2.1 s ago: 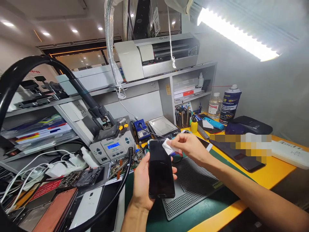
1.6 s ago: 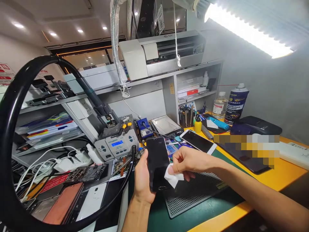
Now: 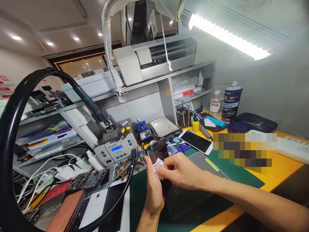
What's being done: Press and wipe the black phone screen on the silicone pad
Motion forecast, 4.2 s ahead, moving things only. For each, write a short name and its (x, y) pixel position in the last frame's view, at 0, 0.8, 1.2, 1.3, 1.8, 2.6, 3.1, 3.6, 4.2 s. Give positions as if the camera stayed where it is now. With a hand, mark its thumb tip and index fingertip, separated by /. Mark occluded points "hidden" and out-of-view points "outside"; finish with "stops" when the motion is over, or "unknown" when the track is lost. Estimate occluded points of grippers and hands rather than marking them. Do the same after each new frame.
smartphone with black screen and blue back: (161, 158) (147, 166) (134, 169) (132, 170) (148, 168) (149, 162) (154, 162) (153, 165) (156, 169)
small white cleaning wipe: (158, 168) (173, 153) (173, 157) (174, 158) (173, 156) (168, 161) (165, 164) (163, 173) (160, 163)
left hand: (150, 156)/(168, 155) (130, 156)/(154, 154) (111, 176)/(143, 153) (106, 181)/(141, 152) (136, 155)/(149, 151) (146, 154)/(143, 147) (147, 153)/(148, 147) (146, 153)/(157, 152) (151, 155)/(159, 157)
right hand: (155, 167)/(170, 178) (170, 150)/(180, 150) (170, 153)/(180, 154) (170, 153)/(180, 154) (169, 151)/(179, 153) (165, 160)/(169, 155) (162, 164)/(158, 165) (160, 171)/(161, 174) (160, 164)/(156, 166)

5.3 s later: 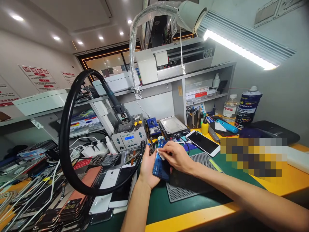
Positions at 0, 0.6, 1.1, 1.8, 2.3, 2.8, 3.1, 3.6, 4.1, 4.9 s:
small white cleaning wipe: (161, 155) (160, 164) (162, 153) (165, 152) (160, 164) (161, 166) (167, 144) (163, 151) (167, 144) (170, 142)
left hand: (151, 144)/(165, 145) (152, 145)/(165, 145) (154, 144)/(166, 144) (157, 144)/(168, 146) (158, 146)/(164, 149) (154, 145)/(161, 146) (159, 146)/(165, 146) (161, 146)/(169, 146) (162, 147)/(171, 148) (161, 147)/(170, 149)
right hand: (159, 156)/(156, 157) (160, 157)/(156, 156) (162, 148)/(162, 152) (164, 150)/(164, 151) (161, 160)/(159, 160) (162, 161)/(160, 161) (167, 145)/(163, 144) (164, 146)/(165, 149) (170, 140)/(170, 144) (171, 143)/(168, 143)

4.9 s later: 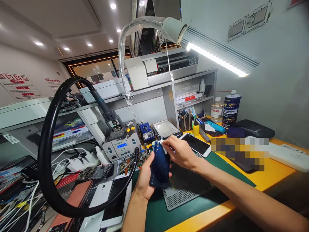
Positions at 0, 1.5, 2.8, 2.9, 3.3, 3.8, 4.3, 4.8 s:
smartphone with black screen and blue back: (160, 165) (156, 161) (146, 159) (145, 159) (145, 158) (147, 158) (150, 154) (151, 156)
small white cleaning wipe: (164, 146) (159, 144) (154, 165) (155, 163) (158, 162) (160, 167) (159, 161) (161, 167)
left hand: (155, 152)/(165, 154) (154, 151)/(155, 149) (142, 150)/(146, 146) (141, 150)/(145, 146) (141, 151)/(144, 146) (145, 151)/(148, 149) (147, 147)/(148, 145) (148, 151)/(148, 148)
right hand: (165, 147)/(162, 148) (164, 149)/(157, 148) (154, 168)/(153, 165) (154, 167)/(154, 164) (155, 160)/(160, 160) (157, 167)/(164, 165) (157, 159)/(165, 158) (159, 168)/(166, 164)

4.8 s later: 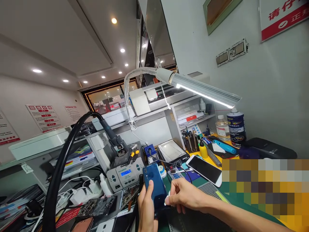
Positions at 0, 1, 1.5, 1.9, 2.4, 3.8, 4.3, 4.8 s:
smartphone with black screen and blue back: (155, 185) (159, 189) (166, 195) (166, 189) (166, 194) (141, 194) (141, 196) (141, 197)
small white cleaning wipe: (167, 200) (166, 193) (172, 170) (174, 169) (170, 179) (166, 197) stops
left hand: (152, 179)/(153, 176) (156, 180)/(157, 176) (165, 186)/(169, 181) (168, 192)/(170, 186) (168, 195)/(171, 181) (152, 186)/(148, 196) stops
right hand: (164, 202)/(172, 196) (163, 193)/(175, 191) (170, 170)/(180, 174) (173, 169)/(181, 172) (169, 179)/(179, 181) (165, 196)/(173, 195) (163, 200)/(171, 198) (163, 197)/(172, 197)

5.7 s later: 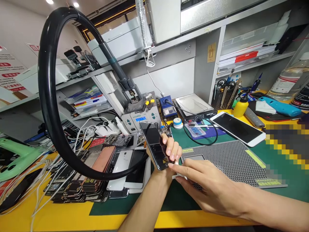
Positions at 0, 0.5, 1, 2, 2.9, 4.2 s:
smartphone with black screen and blue back: (156, 146) (152, 144) (166, 145) (160, 139) (161, 142) (159, 142)
small white cleaning wipe: (175, 177) (178, 175) (178, 175) (188, 153) (184, 146) (183, 150)
left hand: (153, 133)/(164, 145) (154, 131)/(161, 142) (167, 131)/(173, 142) (154, 124)/(161, 123) (156, 127)/(162, 127) (153, 130)/(159, 126)
right hand: (183, 179)/(170, 170) (176, 172)/(174, 176) (181, 156)/(179, 173) (184, 150)/(194, 154) (182, 141)/(184, 146) (179, 144)/(187, 153)

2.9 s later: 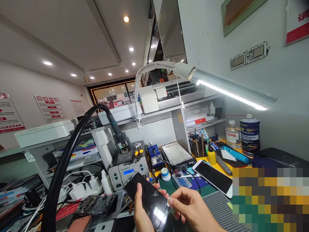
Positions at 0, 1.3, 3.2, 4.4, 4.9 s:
small white cleaning wipe: (169, 204) (169, 208) (164, 224) (170, 209) (166, 231)
left hand: (143, 182)/(148, 180) (140, 185)/(146, 179) (142, 185)/(148, 180) (142, 186)/(144, 180) (149, 185)/(143, 180)
right hand: (166, 197)/(170, 204) (164, 201)/(173, 213) (160, 222)/(171, 223) (165, 202)/(167, 212) (162, 226)/(171, 231)

